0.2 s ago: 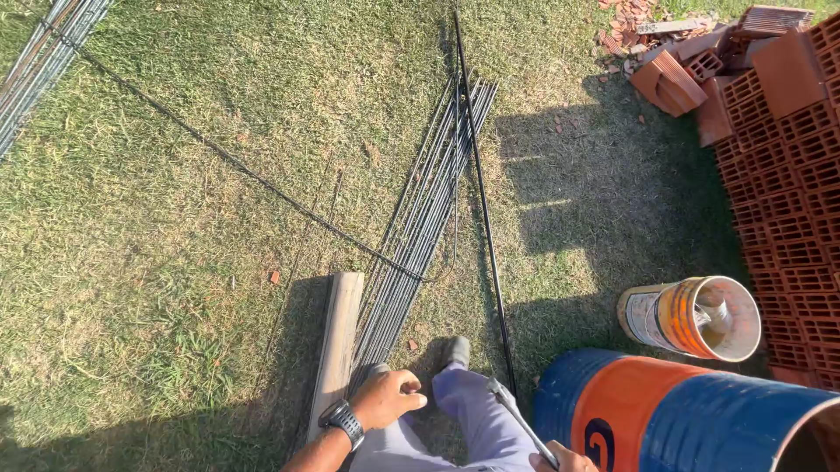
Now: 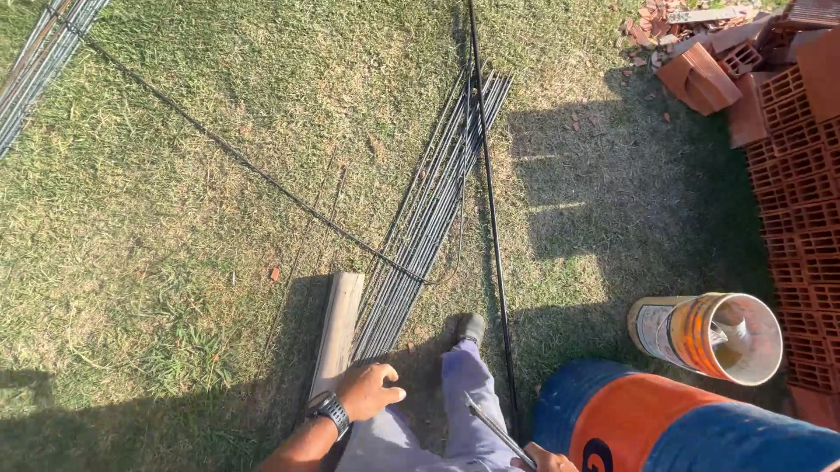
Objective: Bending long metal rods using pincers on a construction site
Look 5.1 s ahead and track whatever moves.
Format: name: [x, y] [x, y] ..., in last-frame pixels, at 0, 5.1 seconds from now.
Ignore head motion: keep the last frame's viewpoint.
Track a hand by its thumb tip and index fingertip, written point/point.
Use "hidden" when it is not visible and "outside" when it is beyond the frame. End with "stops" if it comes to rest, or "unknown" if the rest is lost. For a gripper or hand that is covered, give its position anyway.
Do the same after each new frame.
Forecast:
metal pincers: [499, 430] outside
long thin bent rebar rod: [289, 197] [507, 96]
left hand: [403, 394]/[396, 381] [410, 190]/[412, 203]
right hand: [511, 455]/[525, 462] outside

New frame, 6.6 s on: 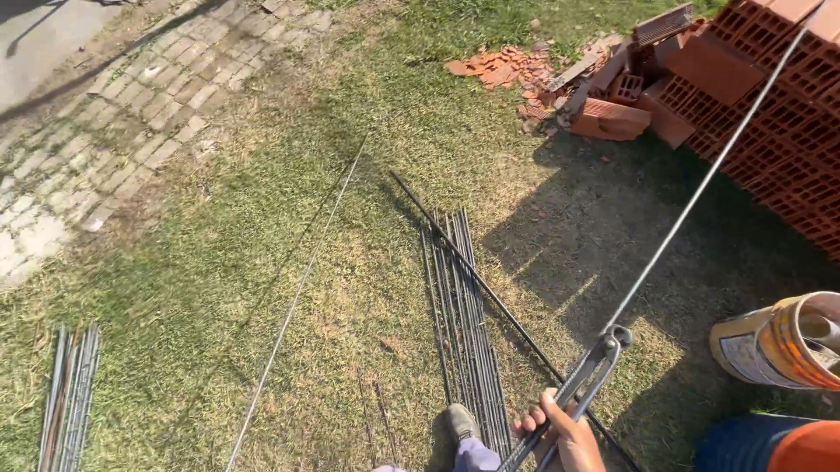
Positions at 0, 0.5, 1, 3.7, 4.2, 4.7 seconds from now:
metal pincers: [572, 396] [517, 407] [338, 433] [318, 194] [221, 87] [78, 65]
long thin bent rebar rod: [584, 361] [524, 371] [246, 423] [294, 187] [190, 102] [93, 56]
right hand: [544, 388]/[546, 404] [498, 397]/[497, 417] [327, 414]/[322, 431] [309, 186]/[303, 192] [208, 93]/[202, 90] [65, 76]/[78, 89]

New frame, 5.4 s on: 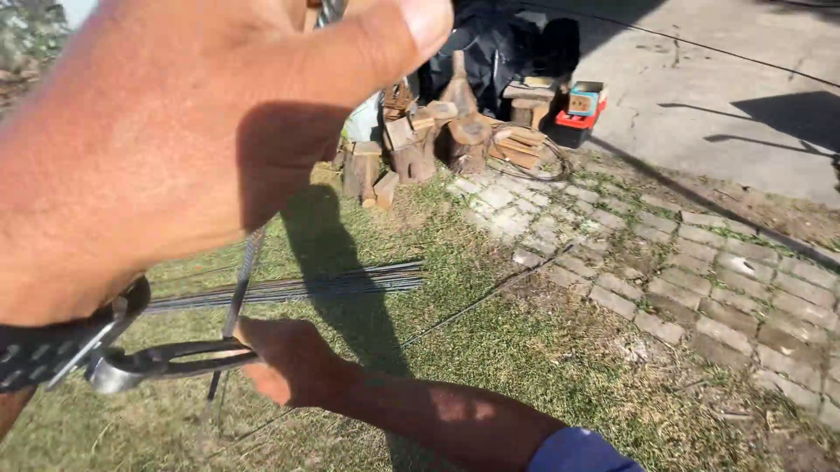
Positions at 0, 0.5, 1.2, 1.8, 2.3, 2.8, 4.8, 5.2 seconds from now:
metal pincers: [190, 359] outside hidden hidden hidden hidden hidden hidden
long thin bent rebar rod: [240, 288] outside hidden hidden hidden hidden hidden hidden
right hand: [249, 360]/[243, 348] outside outside unknown

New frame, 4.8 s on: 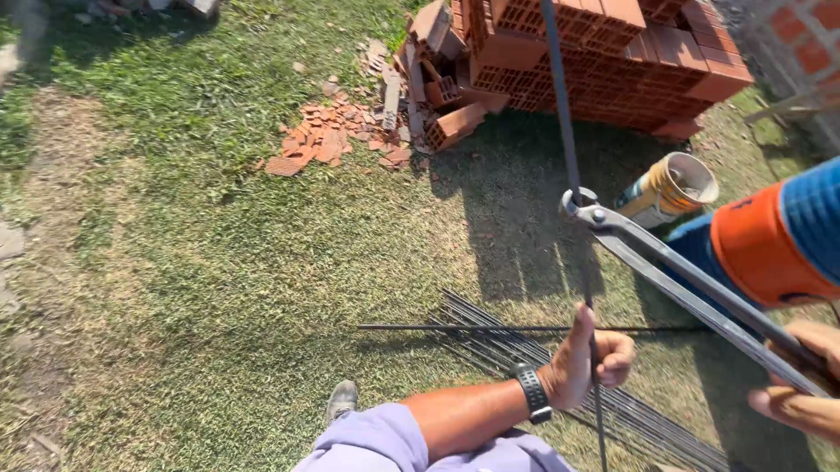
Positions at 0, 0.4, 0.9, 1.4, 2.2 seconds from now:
metal pincers: [696, 291] [646, 279] [598, 247] [535, 207] [489, 218]
long thin bent rebar rod: [581, 236] [560, 241] [520, 232] [472, 222] [425, 214]
left hand: [581, 308]/[607, 366] [555, 295]/[572, 346] [527, 285]/[549, 336] [488, 284]/[519, 332] [454, 287]/[485, 330]
right hand: [751, 392]/[790, 386] [714, 375]/[728, 383] [668, 324]/[686, 322] [601, 274]/[612, 270] [557, 273]/[565, 268]

